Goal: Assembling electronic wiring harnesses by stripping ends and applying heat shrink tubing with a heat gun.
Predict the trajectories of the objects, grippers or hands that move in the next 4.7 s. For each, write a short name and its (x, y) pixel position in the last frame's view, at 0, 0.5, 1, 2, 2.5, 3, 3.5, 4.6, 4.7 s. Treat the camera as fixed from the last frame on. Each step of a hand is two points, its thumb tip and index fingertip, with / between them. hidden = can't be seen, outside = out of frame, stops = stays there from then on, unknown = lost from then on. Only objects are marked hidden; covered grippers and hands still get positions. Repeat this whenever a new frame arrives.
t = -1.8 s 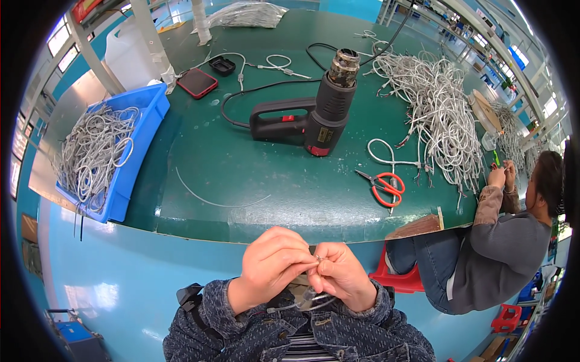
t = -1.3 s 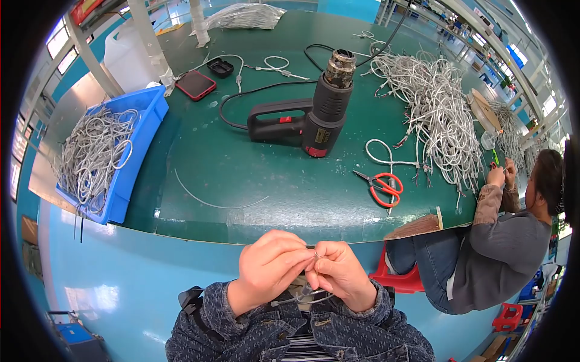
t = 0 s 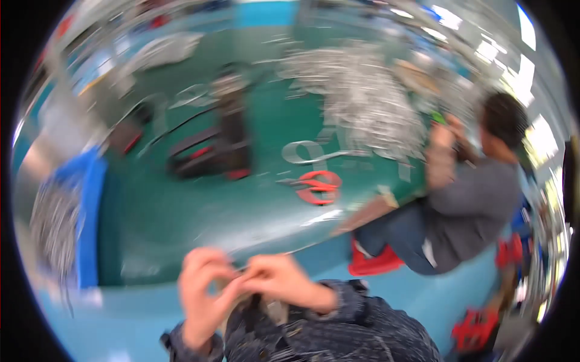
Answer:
grey braided cable with connector: hidden hidden hidden hidden hidden (275, 328) (260, 310) (254, 315) (254, 320)
left hand: (240, 283)/(228, 278) (217, 274)/(215, 274) (221, 282)/(217, 280) (213, 294)/(203, 291) (223, 304)/(204, 298) (242, 293)/(232, 292) (241, 275)/(241, 266) (244, 288)/(236, 283) (246, 290)/(237, 285)
right hand: (240, 283)/(243, 279) (224, 287)/(225, 292) (226, 291)/(227, 301) (214, 299)/(221, 308) (211, 311)/(220, 319) (245, 298)/(241, 299) (252, 278)/(252, 280) (253, 287)/(254, 287) (253, 293)/(257, 293)

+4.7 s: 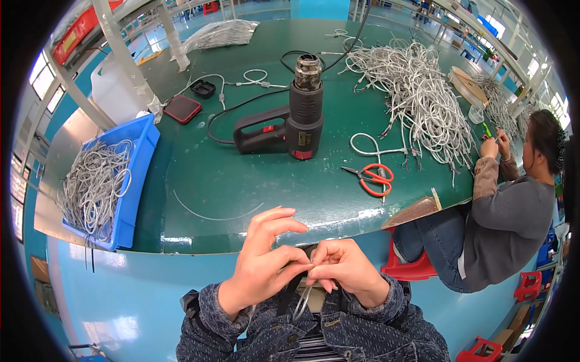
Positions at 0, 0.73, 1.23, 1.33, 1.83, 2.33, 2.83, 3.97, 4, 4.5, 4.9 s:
grey braided cable with connector: (304, 294) (312, 263) (312, 264) (312, 263) (310, 260) (310, 257) (310, 256) (301, 239) (300, 238) (235, 242) (227, 228)
long clear heat shrink tube: (215, 219) (215, 219) (215, 219) (215, 219) (215, 219) (215, 219) (215, 219) (215, 219) (215, 219) (215, 219) (216, 198)
left hand: (306, 263)/(300, 256) (311, 269)/(305, 263) (305, 265)/(305, 260) (306, 264)/(306, 261) (306, 260)/(301, 256) (304, 258)/(299, 251) (301, 256)/(299, 251) (295, 241)/(296, 240) (293, 241)/(294, 239) (246, 239)/(250, 242) (264, 214)/(266, 206)
right hand: (310, 268)/(313, 268) (308, 269)/(316, 266) (305, 267)/(315, 264) (306, 266)/(315, 263) (307, 261)/(315, 258) (308, 260)/(317, 256) (302, 256)/(316, 254) (302, 243)/(303, 238) (302, 243)/(303, 238) (267, 210)/(268, 205) (272, 214)/(275, 208)

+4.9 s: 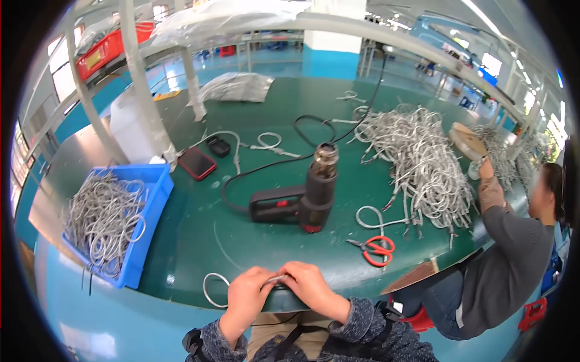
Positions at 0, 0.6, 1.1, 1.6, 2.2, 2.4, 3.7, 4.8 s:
grey braided cable with connector: (237, 288) (245, 279) (240, 277) (240, 280) (246, 284) (248, 283) (246, 280) (244, 278)
red-handled scissors: (374, 249) (374, 249) (381, 250) (331, 292) (294, 298) (298, 298) (303, 286) (300, 285)
long clear heat shrink tube: (228, 259) (226, 266) (227, 265) (225, 267) (228, 271) (231, 271) (224, 277) (221, 279)
left hand: (274, 280)/(276, 273) (279, 272)/(280, 269) (279, 272)/(279, 269) (279, 275)/(281, 273) (277, 282)/(280, 279) (280, 282)/(282, 280) (284, 273)/(286, 272) (283, 271)/(282, 271)
right hand: (281, 279)/(283, 274) (373, 256)/(363, 240) (390, 250)/(380, 238) (329, 289)/(329, 267) (286, 304)/(290, 281) (289, 304)/(294, 281) (296, 292)/(306, 276) (295, 292)/(303, 276)

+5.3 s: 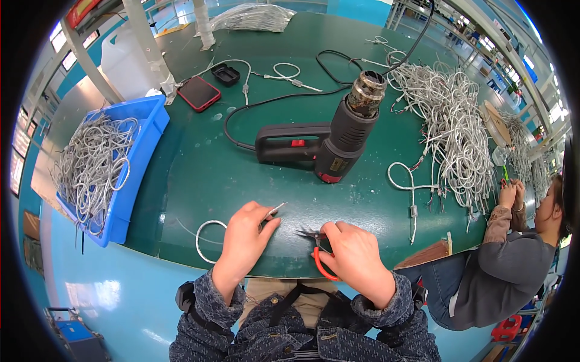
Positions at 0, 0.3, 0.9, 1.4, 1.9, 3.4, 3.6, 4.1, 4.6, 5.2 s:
grey braided cable with connector: (231, 228) (229, 239) (232, 258) (233, 258) (236, 262) (258, 286) stops
red-handled scissors: (321, 251) (334, 254) (372, 229) (366, 232) stops
long clear heat shrink tube: (213, 242) (212, 242) (228, 243) stops
short clear heat shrink sleeve: hidden hidden hidden hidden (330, 233) (300, 251) stops
left hand: (275, 221)/(274, 212) (270, 233)/(273, 227) (271, 249)/(280, 253) (276, 248)/(285, 252) (283, 254)/(289, 252) (291, 262)/(292, 263) (291, 264)/(291, 263) stops
right hand: (323, 251)/(330, 237) (337, 253)/(341, 237) (336, 212)/(332, 203) (320, 201)/(321, 197) (328, 215)/(329, 212) (310, 251)/(308, 247) stops

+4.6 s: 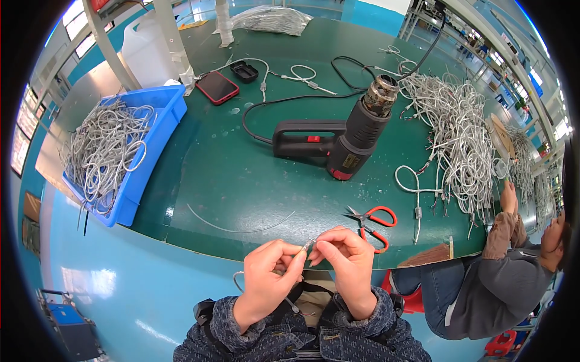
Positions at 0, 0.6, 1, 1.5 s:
grey braided cable with connector: (267, 275) (268, 274) (272, 275) (281, 277)
short clear heat shrink sleeve: (309, 243) (310, 245) (310, 245) (317, 262)
left hand: (303, 255)/(301, 254) (302, 256)/(302, 256) (301, 256)/(303, 257) (306, 268)/(313, 265)
right hand: (320, 243)/(318, 241) (320, 242)/(316, 240) (325, 238)/(317, 236) (323, 252)/(318, 253)

